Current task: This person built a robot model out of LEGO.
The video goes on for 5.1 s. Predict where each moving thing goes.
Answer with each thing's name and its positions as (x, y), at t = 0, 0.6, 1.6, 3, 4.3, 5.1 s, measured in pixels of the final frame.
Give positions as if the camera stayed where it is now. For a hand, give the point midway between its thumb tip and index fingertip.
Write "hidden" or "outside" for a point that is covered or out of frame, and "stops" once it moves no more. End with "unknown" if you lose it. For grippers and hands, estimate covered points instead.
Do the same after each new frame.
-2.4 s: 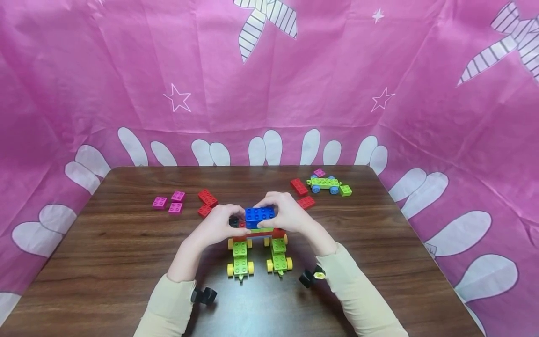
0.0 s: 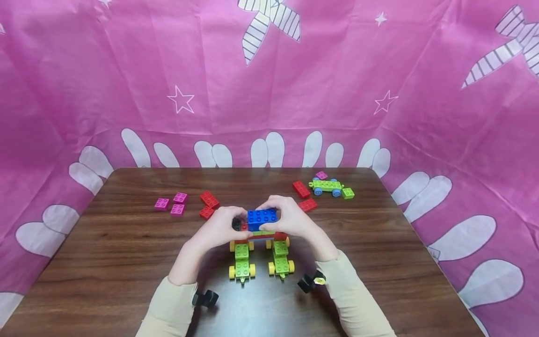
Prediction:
red 2x4 LEGO brick: (210, 199) (210, 199) (210, 199) (209, 200) (211, 199) (217, 187)
left hand: (255, 229) (240, 220) (209, 200) (211, 199) (215, 203) (222, 190)

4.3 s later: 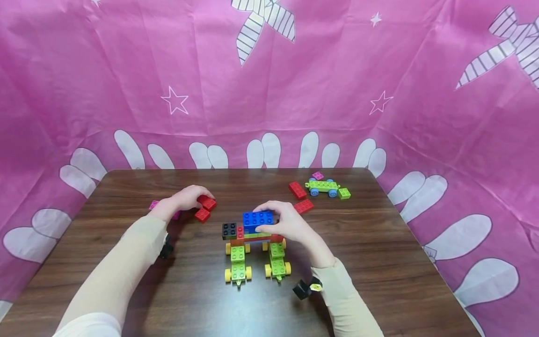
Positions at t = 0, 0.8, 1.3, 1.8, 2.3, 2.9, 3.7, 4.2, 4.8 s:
red 2x4 LEGO brick: (206, 201) (212, 189) (222, 191) (234, 202) (239, 213) (242, 215) stops
left hand: (211, 205) (218, 191) (230, 194) (244, 205) (250, 217) (253, 219) stops

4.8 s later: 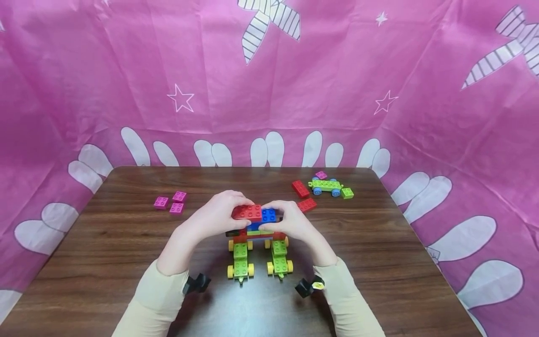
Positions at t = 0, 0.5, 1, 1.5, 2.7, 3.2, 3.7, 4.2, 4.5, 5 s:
right hand: (263, 220) (264, 220) (263, 220) (268, 217) (309, 202) (309, 207) (308, 209) stops

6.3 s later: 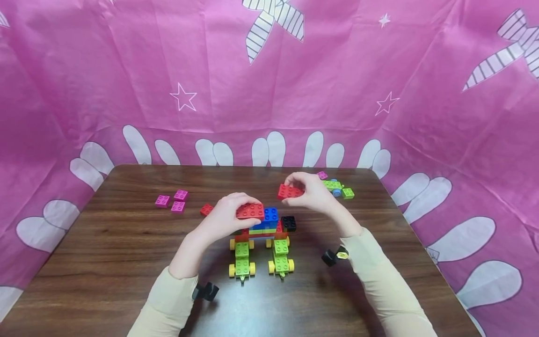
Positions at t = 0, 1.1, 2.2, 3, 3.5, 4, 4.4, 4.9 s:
red 2x4 LEGO brick: (291, 192) (277, 208) stops
right hand: (290, 195) (274, 213) (274, 215) (274, 215) (274, 215) (276, 210) (290, 190) (303, 180)

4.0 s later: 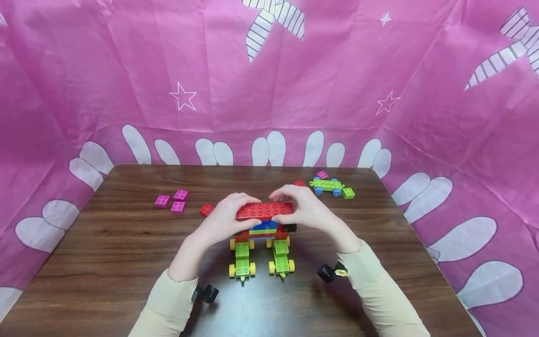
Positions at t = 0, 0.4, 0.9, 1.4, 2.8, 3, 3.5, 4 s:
right hand: (277, 210) (290, 190) (303, 180) (307, 182) (307, 189) (307, 189) (306, 192) (304, 196)

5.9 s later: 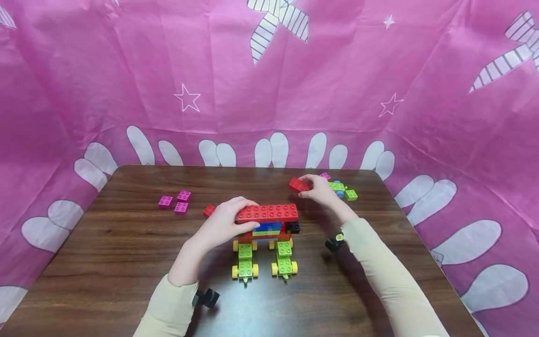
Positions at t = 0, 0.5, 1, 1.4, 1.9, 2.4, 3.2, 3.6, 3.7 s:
red 2x4 LEGO brick: (300, 185) (288, 180) (277, 188) (271, 200) (270, 206) stops
right hand: (304, 187) (292, 182) (280, 191) (274, 201) (272, 209) stops

